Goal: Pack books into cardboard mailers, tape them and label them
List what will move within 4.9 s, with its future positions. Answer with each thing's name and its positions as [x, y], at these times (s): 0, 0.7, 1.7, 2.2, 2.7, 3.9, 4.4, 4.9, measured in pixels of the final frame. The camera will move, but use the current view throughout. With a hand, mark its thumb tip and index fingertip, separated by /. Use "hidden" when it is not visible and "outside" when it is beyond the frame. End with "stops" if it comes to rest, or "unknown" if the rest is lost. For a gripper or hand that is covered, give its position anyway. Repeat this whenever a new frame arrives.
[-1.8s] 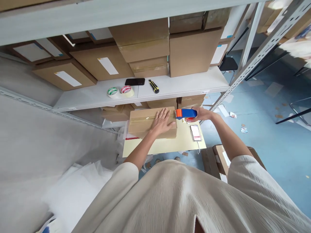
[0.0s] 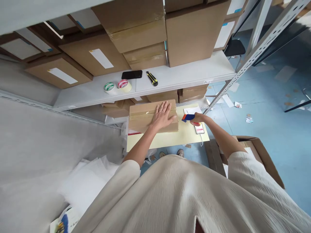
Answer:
brown cardboard box: [153, 117] [153, 118] [153, 120] [159, 124] [160, 124] [156, 127] [155, 127] [160, 130]
blue and orange tape dispenser: hidden [185, 124] [161, 139] [161, 139] [161, 139] [161, 139] [161, 139] hidden
left hand: [175, 116]/[171, 103] [168, 113]/[168, 101] [129, 112]/[125, 108] [144, 131]/[141, 129] [146, 122]/[141, 117] [131, 124]/[131, 120] [138, 133]/[136, 123] [143, 142]/[138, 126]

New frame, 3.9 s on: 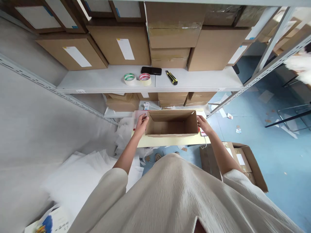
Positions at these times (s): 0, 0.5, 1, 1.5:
left hand: [148, 117]/[146, 114] [154, 127]/[152, 117] [155, 137]/[150, 121] [133, 121]/[131, 120]
right hand: [196, 115]/[194, 117] [185, 120]/[183, 115] [187, 137]/[187, 119] [188, 136]/[189, 117]

